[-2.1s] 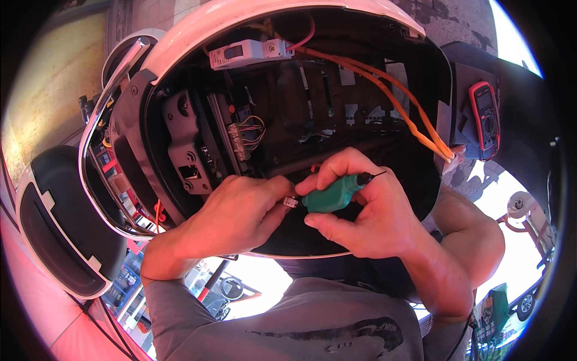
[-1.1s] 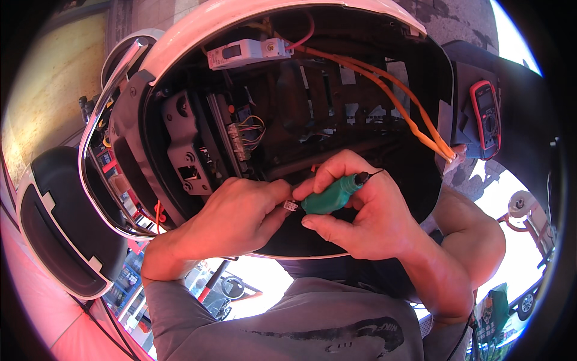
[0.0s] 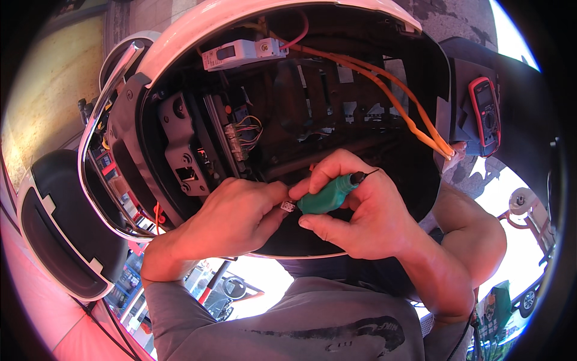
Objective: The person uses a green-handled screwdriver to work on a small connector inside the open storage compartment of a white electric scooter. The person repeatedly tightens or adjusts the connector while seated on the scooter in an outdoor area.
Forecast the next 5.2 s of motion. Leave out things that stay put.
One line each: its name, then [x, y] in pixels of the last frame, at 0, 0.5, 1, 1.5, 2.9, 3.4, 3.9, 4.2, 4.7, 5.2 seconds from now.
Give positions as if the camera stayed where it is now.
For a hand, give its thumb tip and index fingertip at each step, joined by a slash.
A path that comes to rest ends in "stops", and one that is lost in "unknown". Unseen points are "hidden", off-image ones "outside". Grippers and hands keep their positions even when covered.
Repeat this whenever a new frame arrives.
green-handled screwdriver: [329, 196] [327, 198] [330, 198] [330, 198] [335, 201] [338, 202] [339, 203] [335, 212] [337, 202] [339, 204]
right hand: [309, 228]/[312, 190] [309, 228]/[312, 197] [310, 229]/[314, 193] [312, 227]/[315, 193] [309, 234]/[319, 195] [311, 233]/[324, 195] [314, 230]/[326, 196] [311, 234]/[323, 205] [310, 230]/[323, 196] [314, 229]/[324, 197]

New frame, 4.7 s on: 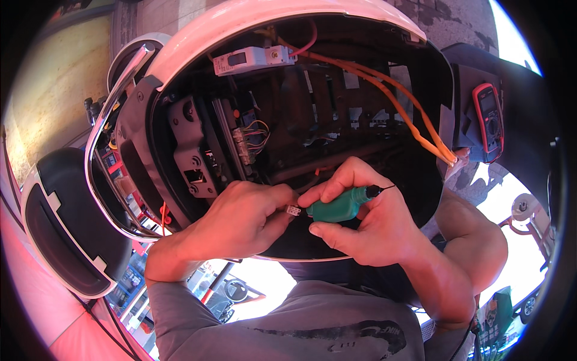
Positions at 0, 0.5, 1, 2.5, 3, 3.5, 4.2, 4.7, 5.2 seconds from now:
green-handled screwdriver: [342, 206] [343, 209] [341, 209] [331, 198] [334, 201] [335, 201] [335, 203] [339, 215] [337, 208]
right hand: [315, 233]/[329, 200] [319, 233]/[330, 201] [317, 235]/[328, 203] [309, 227]/[318, 194] [314, 228]/[321, 195] [314, 228]/[321, 196] [312, 231]/[321, 198] [317, 238]/[325, 210] [315, 235]/[324, 203]

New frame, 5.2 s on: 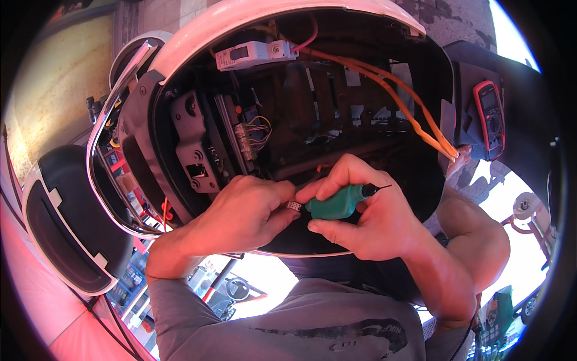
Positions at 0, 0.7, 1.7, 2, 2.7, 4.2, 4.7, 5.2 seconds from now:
green-handled screwdriver: [339, 203] [330, 191] [327, 209] [323, 208] [333, 201] [345, 200] [348, 195] [345, 200]
small white wire connector: [294, 206] [295, 202] [294, 205] [293, 203] [297, 200] [306, 204] [307, 199] [304, 199]
left hand: [292, 215]/[286, 209] [293, 213]/[288, 204] [291, 215]/[291, 205] [289, 214]/[296, 201] [293, 212]/[295, 200] [301, 213]/[295, 207] [301, 210]/[300, 199] [299, 207]/[296, 201]
right hand: [316, 231]/[326, 198] [311, 214]/[313, 191] [318, 232]/[308, 201] [316, 232]/[305, 199] [318, 217]/[314, 198] [322, 216]/[321, 199] [326, 212]/[325, 194] [322, 216]/[321, 199]

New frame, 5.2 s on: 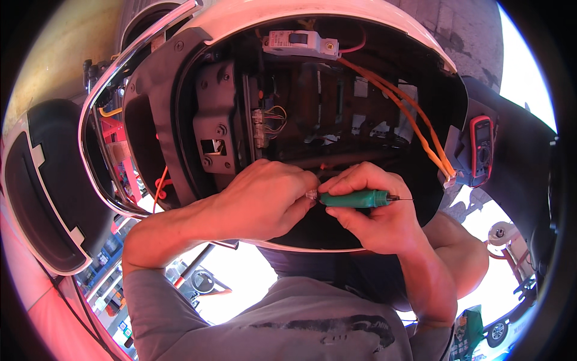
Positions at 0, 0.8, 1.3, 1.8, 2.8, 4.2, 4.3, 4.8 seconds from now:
green-handled screwdriver: [356, 199] [349, 167] [353, 118] [349, 118] [341, 112] [350, 116] stops
small white wire connector: [312, 195] [306, 182] [316, 152] [314, 152] [306, 149] [311, 150] stops
left hand: [307, 202]/[303, 196] [295, 189]/[306, 162] [299, 160]/[296, 152] [300, 159]/[295, 152] [298, 154]/[293, 147] [303, 157]/[294, 153] [302, 157]/[294, 153] [310, 157]/[301, 145]
right hand: [330, 213]/[336, 195] [315, 189]/[317, 181] [320, 142]/[322, 138] [317, 144]/[318, 139] [311, 146]/[312, 136] [315, 147]/[317, 139] [314, 148]/[317, 140] [315, 152]/[317, 143]

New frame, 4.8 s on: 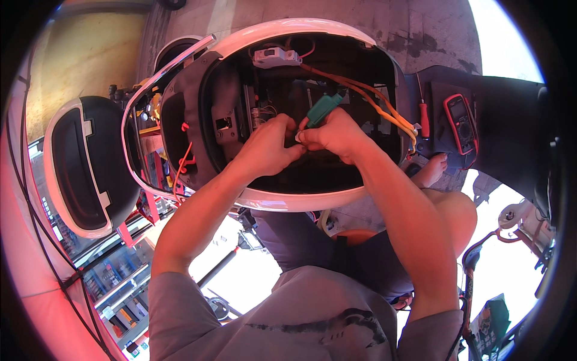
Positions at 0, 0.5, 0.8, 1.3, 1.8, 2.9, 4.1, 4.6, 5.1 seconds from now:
green-handled screwdriver: [323, 109] [329, 119] [346, 122] [336, 146] [334, 148] [330, 149] [346, 131] [342, 144] [339, 149]
small white wire connector: [299, 137] [304, 143] [301, 153] [298, 162] [298, 162] [300, 162] stops
left hand: [298, 142]/[291, 135] [302, 154]/[302, 146] [301, 160]/[297, 151] [298, 168]/[293, 158] [297, 168]/[294, 158] [301, 171]/[295, 161] [303, 166]/[300, 156] stops
right hand: [300, 136]/[301, 130] [305, 132]/[310, 129] [321, 130]/[326, 123] [316, 161]/[319, 141] [316, 164]/[319, 143] [313, 169]/[313, 147] [319, 155]/[328, 133] [317, 163]/[318, 147] [314, 165]/[315, 150]

